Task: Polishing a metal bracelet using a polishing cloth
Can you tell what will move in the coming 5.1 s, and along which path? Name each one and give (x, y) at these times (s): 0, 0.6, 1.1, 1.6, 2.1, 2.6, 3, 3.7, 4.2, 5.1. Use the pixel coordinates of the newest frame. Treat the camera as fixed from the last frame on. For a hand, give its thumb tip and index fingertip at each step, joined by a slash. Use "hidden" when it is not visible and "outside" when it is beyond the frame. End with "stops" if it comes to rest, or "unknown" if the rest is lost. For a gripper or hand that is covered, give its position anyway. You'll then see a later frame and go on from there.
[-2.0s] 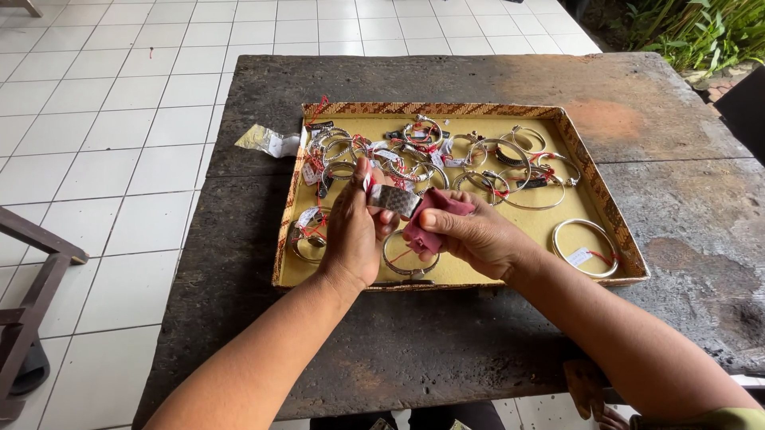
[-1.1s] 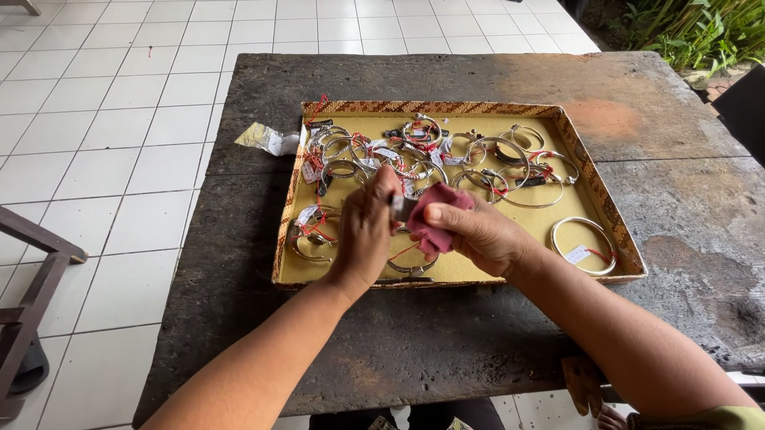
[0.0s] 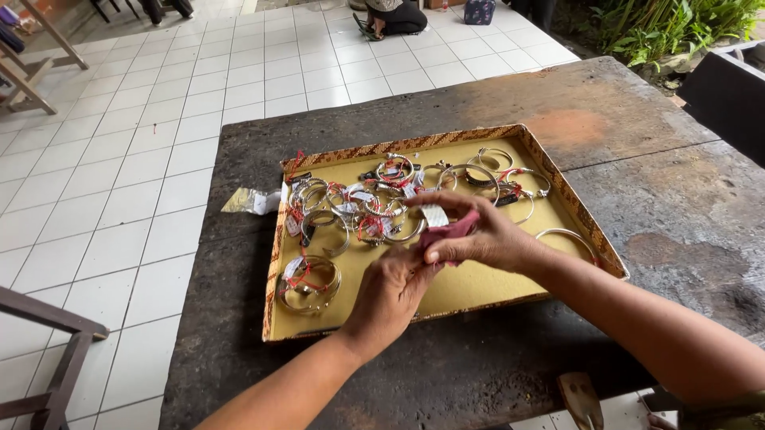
wide patterned silver cuff bracelet: (434, 222) (436, 224) (440, 225) (437, 222) (445, 252) (442, 242) (435, 249) (450, 252) (436, 231) (422, 238)
maroon polishing cloth: (447, 233) (447, 246) (452, 246) (452, 242) (456, 225) (454, 216) (452, 234) (466, 216) (457, 256) (460, 242)
left hand: (450, 254)/(452, 266) (441, 262)/(457, 264) (440, 266)/(456, 266) (443, 270)/(458, 266) (442, 272)/(450, 272) (435, 254)/(443, 243) (443, 256)/(448, 262) (442, 263)/(444, 271) (440, 254)/(444, 262) (446, 260)/(439, 267)
right hand: (423, 258)/(406, 198) (432, 255)/(412, 211) (432, 254)/(416, 208) (436, 238)/(417, 214) (448, 209)/(431, 212) (440, 193)/(426, 211) (436, 226)/(426, 210) (444, 205)/(438, 206) (425, 279)/(419, 218) (439, 261)/(430, 215)

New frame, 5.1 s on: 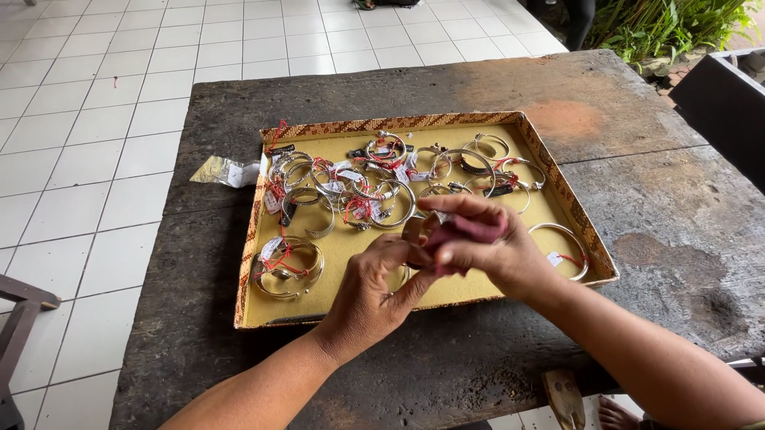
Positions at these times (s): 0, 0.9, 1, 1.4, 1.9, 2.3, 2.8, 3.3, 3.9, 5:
wide patterned silver cuff bracelet: (420, 234) (411, 250) (411, 247) (414, 245) (430, 259) (435, 265) (430, 267) (452, 282) (450, 293) (448, 294)
maroon polishing cloth: (457, 240) (455, 250) (464, 240) (455, 234) (450, 222) (430, 265) (452, 229) (434, 233) (467, 261) (455, 258)
left hand: (445, 260)/(435, 267) (450, 290)/(423, 215) (447, 288)/(420, 212) (442, 279)/(410, 202) (445, 284)/(435, 220) (438, 291)/(438, 232) (447, 298)/(430, 224) (444, 283)/(458, 266) (467, 337)/(457, 249) (466, 331)/(452, 239)
right hand: (433, 259)/(426, 208) (422, 261)/(436, 251) (431, 241)/(446, 237) (424, 235)/(427, 221) (410, 241)/(425, 232) (400, 249)/(424, 233) (411, 244)/(436, 235) (407, 262)/(422, 246) (446, 244)/(472, 246) (430, 252)/(459, 241)

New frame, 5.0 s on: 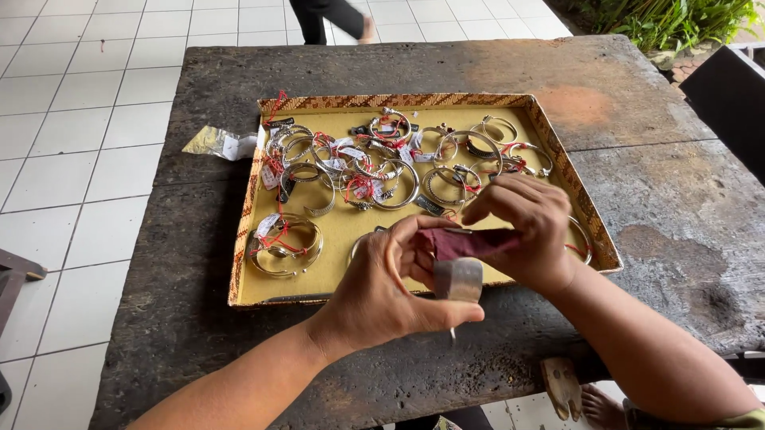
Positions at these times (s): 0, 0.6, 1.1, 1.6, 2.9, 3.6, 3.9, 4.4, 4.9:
wide patterned silver cuff bracelet: (459, 279) (469, 272) (457, 273) (466, 268) (435, 260) (459, 260) (443, 267) (437, 252) (459, 252)
maroon polishing cloth: (467, 244) (438, 293) (466, 242) (442, 290) (454, 231) (440, 287) (435, 244) (444, 231) (427, 280)
left hand: (477, 318)/(464, 224) (451, 271)/(473, 247) (475, 309)/(464, 234) (448, 266)/(469, 245) (463, 303)/(442, 218) (443, 267)/(466, 239) (464, 310)/(446, 221) (451, 288)/(454, 242) (448, 287)/(465, 223)
right hand: (442, 236)/(471, 226) (418, 266)/(428, 258) (449, 238)/(468, 224) (415, 266)/(411, 247) (436, 225)/(448, 223) (415, 275)/(432, 257) (425, 247)/(435, 218) (437, 214)/(449, 226) (410, 273)/(395, 251)

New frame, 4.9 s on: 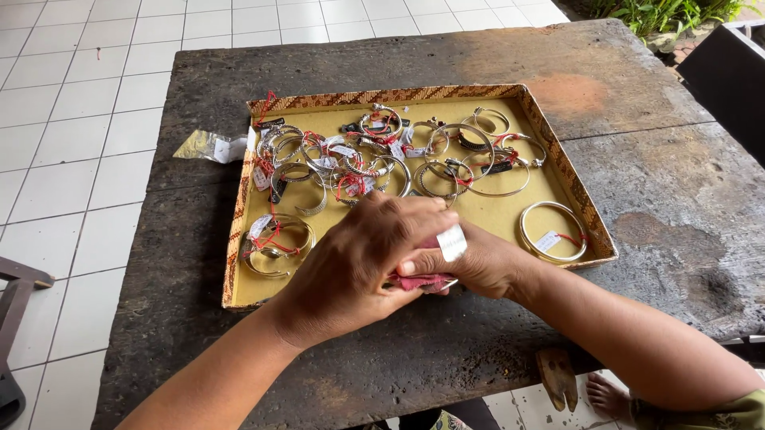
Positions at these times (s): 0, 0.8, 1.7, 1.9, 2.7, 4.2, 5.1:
wide patterned silver cuff bracelet: (449, 247) (407, 229) (416, 199) (416, 205) (419, 178) (423, 181) (453, 213)
maroon polishing cloth: (421, 276) (435, 226) (467, 187) (460, 204) (453, 206) (466, 201) (474, 192)
left hand: (441, 282)/(453, 218) (428, 249)/(441, 222) (412, 197)/(423, 180) (421, 204)/(386, 154) (425, 215)/(422, 221) (445, 220)/(455, 218) (442, 224)/(447, 227)
right hand: (403, 270)/(389, 248) (417, 207)/(422, 213) (452, 188)/(453, 187) (442, 199)/(442, 203) (426, 192)/(435, 197) (468, 171)/(456, 202) (482, 161)/(465, 182)

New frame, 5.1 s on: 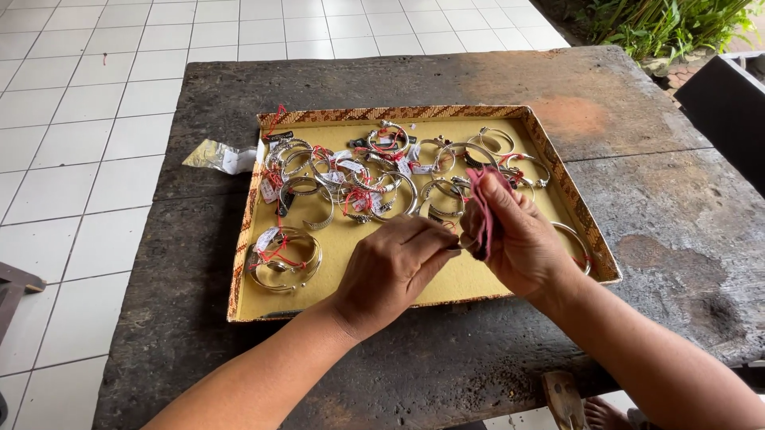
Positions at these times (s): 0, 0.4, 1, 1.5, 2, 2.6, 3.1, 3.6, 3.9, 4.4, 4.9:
wide patterned silver cuff bracelet: (460, 233) (429, 220) (428, 218) (451, 198) (454, 196) (444, 215) (436, 231) (450, 232) (459, 233) (461, 229) (457, 213)
maroon polishing cloth: (482, 213) (463, 218) (456, 217) (445, 234) (439, 243) (444, 211) (437, 202) (447, 215) (475, 193) (477, 184) (490, 170)
left hand: (450, 244)/(454, 247) (447, 248)/(450, 248) (439, 244)/(450, 248) (436, 247)/(437, 259) (439, 230)/(434, 242) (430, 228)/(431, 241) (435, 225)/(436, 237) (443, 236)/(439, 248) (451, 241)/(449, 247) (449, 242)/(450, 247) (444, 237)/(443, 244)
right hand: (490, 182)/(473, 203) (467, 188)/(463, 219) (463, 185)/(461, 214) (451, 208)/(461, 223) (437, 215)/(445, 214) (457, 190)/(454, 203) (442, 221)/(437, 206) (447, 211)/(427, 183) (460, 192)/(434, 176) (468, 190)/(442, 164) (469, 175)/(456, 160)

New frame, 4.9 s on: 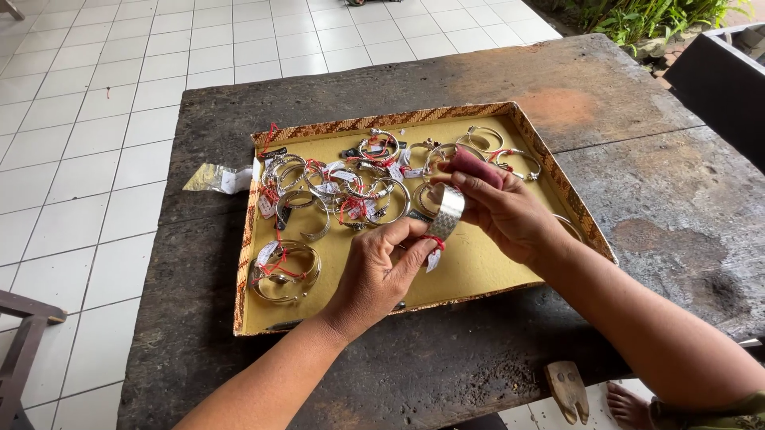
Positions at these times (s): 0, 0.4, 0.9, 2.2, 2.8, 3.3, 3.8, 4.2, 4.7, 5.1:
wide patterned silver cuff bracelet: (446, 214) (435, 212) (435, 219) (432, 229) (431, 233) (440, 229) (446, 228) (427, 236) (435, 237) (448, 232)
maroon polishing cloth: (475, 168) (446, 188) (450, 194) (447, 197) (445, 205) (455, 194) (456, 186) (436, 211) (443, 205) (456, 190)
right hand: (455, 175)/(441, 162) (443, 193)/(421, 165) (443, 194)/(422, 190) (426, 212)/(407, 172) (428, 217)/(417, 175) (436, 195)/(415, 178) (443, 183)/(420, 179) (431, 205)/(417, 157) (435, 210)/(417, 183) (453, 188)/(426, 180)

